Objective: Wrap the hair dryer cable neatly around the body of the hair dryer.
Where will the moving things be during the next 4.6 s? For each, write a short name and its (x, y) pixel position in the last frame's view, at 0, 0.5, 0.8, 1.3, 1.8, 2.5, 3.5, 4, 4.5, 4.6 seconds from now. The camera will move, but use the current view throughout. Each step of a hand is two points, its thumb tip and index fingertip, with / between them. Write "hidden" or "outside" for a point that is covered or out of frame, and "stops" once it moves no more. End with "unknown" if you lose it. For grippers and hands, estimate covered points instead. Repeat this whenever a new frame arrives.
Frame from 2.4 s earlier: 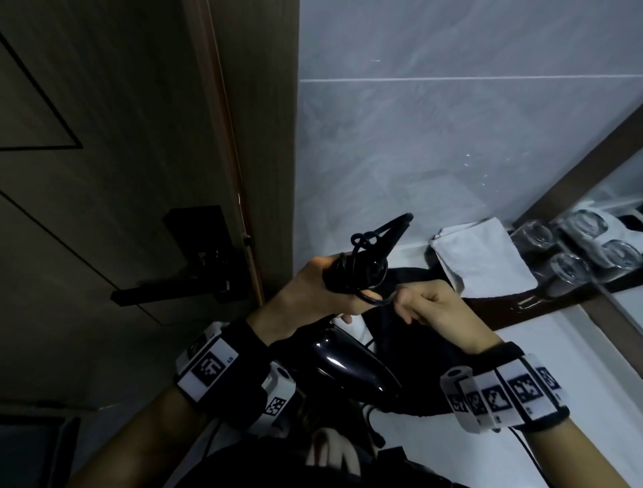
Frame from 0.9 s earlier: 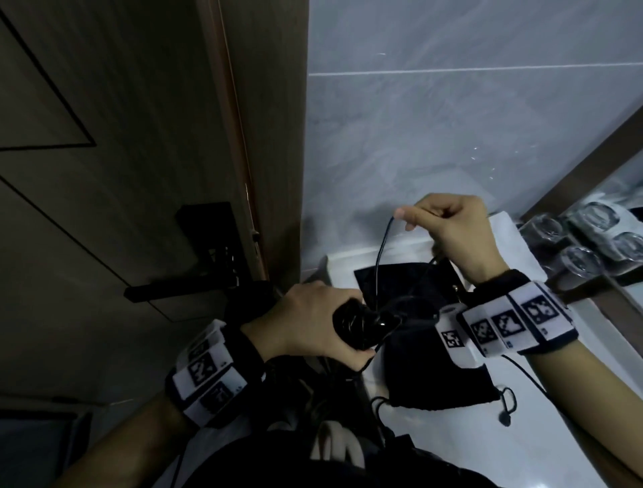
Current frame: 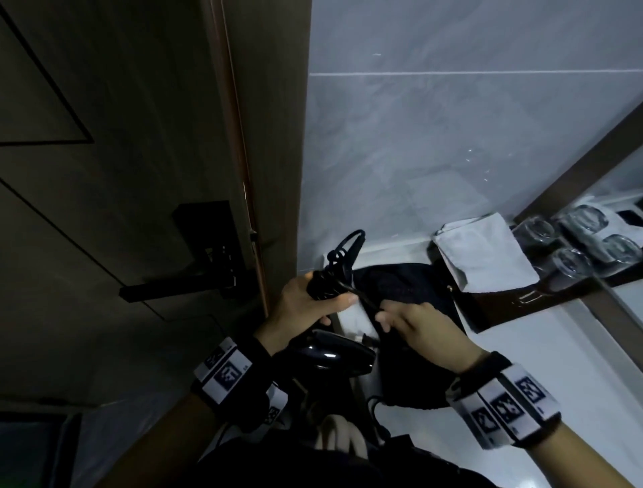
black hair dryer with cord: (327, 332) (322, 320) (333, 336) (315, 341) (328, 325) (336, 315) (337, 337) (321, 327) (339, 322) (341, 324)
left hand: (357, 296)/(349, 295) (340, 263)/(332, 283) (378, 316)/(366, 309) (370, 305)/(357, 298) (364, 278)/(356, 282) (356, 270)/(357, 279) (372, 334)/(362, 315) (358, 287)/(345, 282) (372, 279)/(370, 284) (373, 275)/(374, 283)
right hand: (376, 315)/(391, 332) (392, 303)/(399, 325) (390, 246)/(406, 271) (337, 265)/(382, 287) (366, 290)/(371, 306) (360, 307)/(362, 311) (395, 237)/(404, 251) (336, 289)/(351, 293) (397, 295)/(403, 300) (393, 299)/(403, 301)

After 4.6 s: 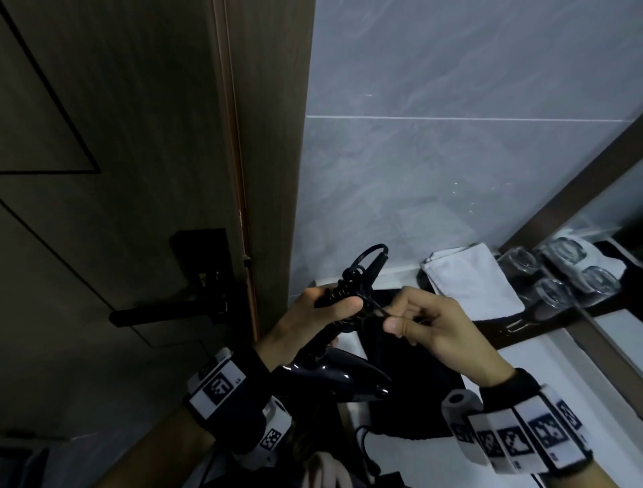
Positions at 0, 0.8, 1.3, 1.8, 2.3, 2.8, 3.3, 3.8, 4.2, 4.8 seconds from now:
black hair dryer with cord: (332, 352) (343, 377) (344, 369) (365, 345) (380, 346) (382, 350) (381, 355) (380, 356) (388, 357) (390, 353)
left hand: (364, 304)/(365, 311) (391, 364)/(381, 361) (399, 360)/(381, 348) (383, 293)/(375, 289) (398, 324)/(387, 302) (375, 313)/(373, 301) (380, 314)/(377, 305) (384, 318)/(374, 318) (389, 323)/(377, 327) (392, 345)/(387, 309)
right hand: (382, 328)/(393, 330) (374, 313)/(383, 300) (381, 300)/(369, 303) (405, 287)/(394, 280) (431, 287)/(406, 277) (414, 310)/(434, 288) (391, 333)/(402, 295) (395, 332)/(400, 304) (396, 313)/(396, 301) (402, 307)/(405, 294)

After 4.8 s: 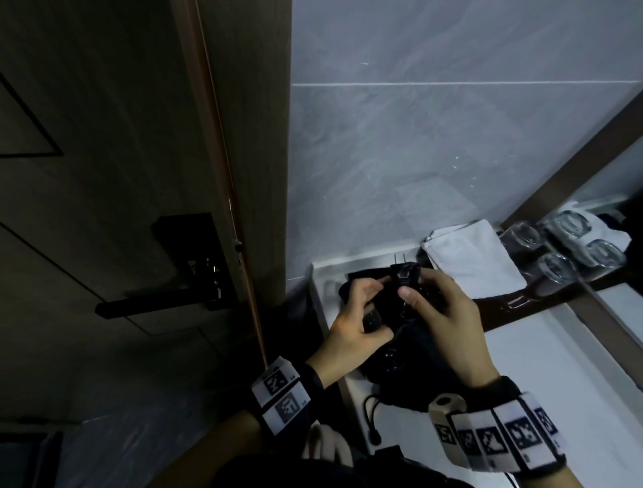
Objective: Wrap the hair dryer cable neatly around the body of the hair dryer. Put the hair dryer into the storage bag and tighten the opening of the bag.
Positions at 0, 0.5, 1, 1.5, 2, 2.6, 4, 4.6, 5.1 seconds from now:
black hair dryer with cord: (390, 335) (392, 321) (351, 307) (360, 282) (335, 281) (365, 329) (469, 462) (433, 454) (442, 456)
black drawstring storage bag: (417, 362) (417, 362) (417, 362) (417, 362) (417, 362) (417, 362) (467, 363) (493, 402) (457, 386)
left hand: (391, 327)/(385, 291) (397, 338)/(387, 312) (351, 324)/(365, 304) (354, 311)/(346, 230) (324, 296)/(309, 258) (363, 320)/(340, 299) (396, 362)/(394, 358) (445, 430)/(437, 425) (424, 445)/(423, 406)
right hand: (402, 288)/(405, 276) (407, 297)/(427, 260) (394, 368)/(398, 299) (385, 346)/(393, 336) (390, 340)/(399, 354) (409, 357)/(397, 379) (502, 445)/(488, 477) (446, 420)/(438, 444) (433, 419)/(425, 431)

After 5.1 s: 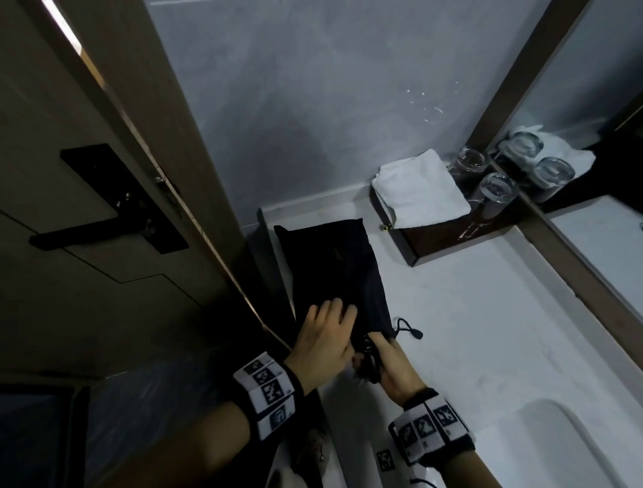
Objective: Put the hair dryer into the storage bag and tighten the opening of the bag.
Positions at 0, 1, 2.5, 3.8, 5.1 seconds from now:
black drawstring storage bag: (334, 277) (342, 286) (352, 255) (340, 283) (341, 277)
left hand: (347, 349)/(349, 319) (336, 360)/(321, 303) (306, 235)/(312, 262) (260, 325)/(264, 324) (259, 301)/(249, 315)
right hand: (363, 331)/(354, 341) (371, 347)/(374, 321) (404, 249)/(393, 230) (392, 344)/(398, 342) (408, 311)/(395, 320)

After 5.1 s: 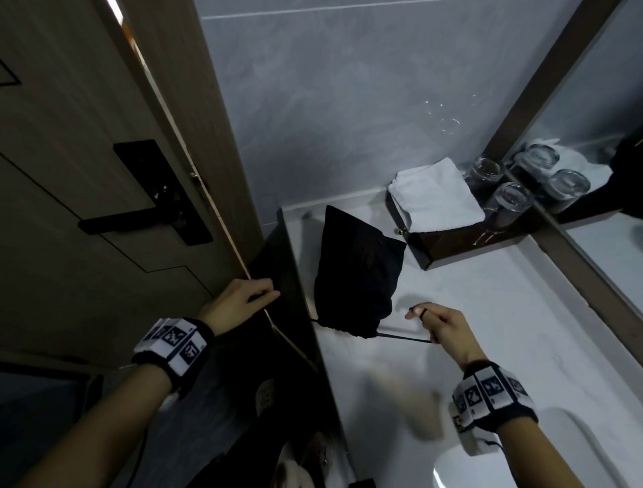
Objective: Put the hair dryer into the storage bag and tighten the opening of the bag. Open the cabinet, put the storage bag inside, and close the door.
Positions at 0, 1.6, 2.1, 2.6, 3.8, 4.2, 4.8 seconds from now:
black drawstring storage bag: (357, 275) (357, 272) (357, 272) (356, 268) (293, 349) hidden hidden
wooden cabinet door: hidden (305, 331) (308, 329) (280, 323) (234, 300) stops
left hand: (279, 293)/(269, 306) (306, 329)/(289, 330) (324, 375)/(326, 366) (283, 386)/(278, 383) (223, 311)/(217, 286) (244, 305)/(218, 289) (247, 316)/(223, 293)

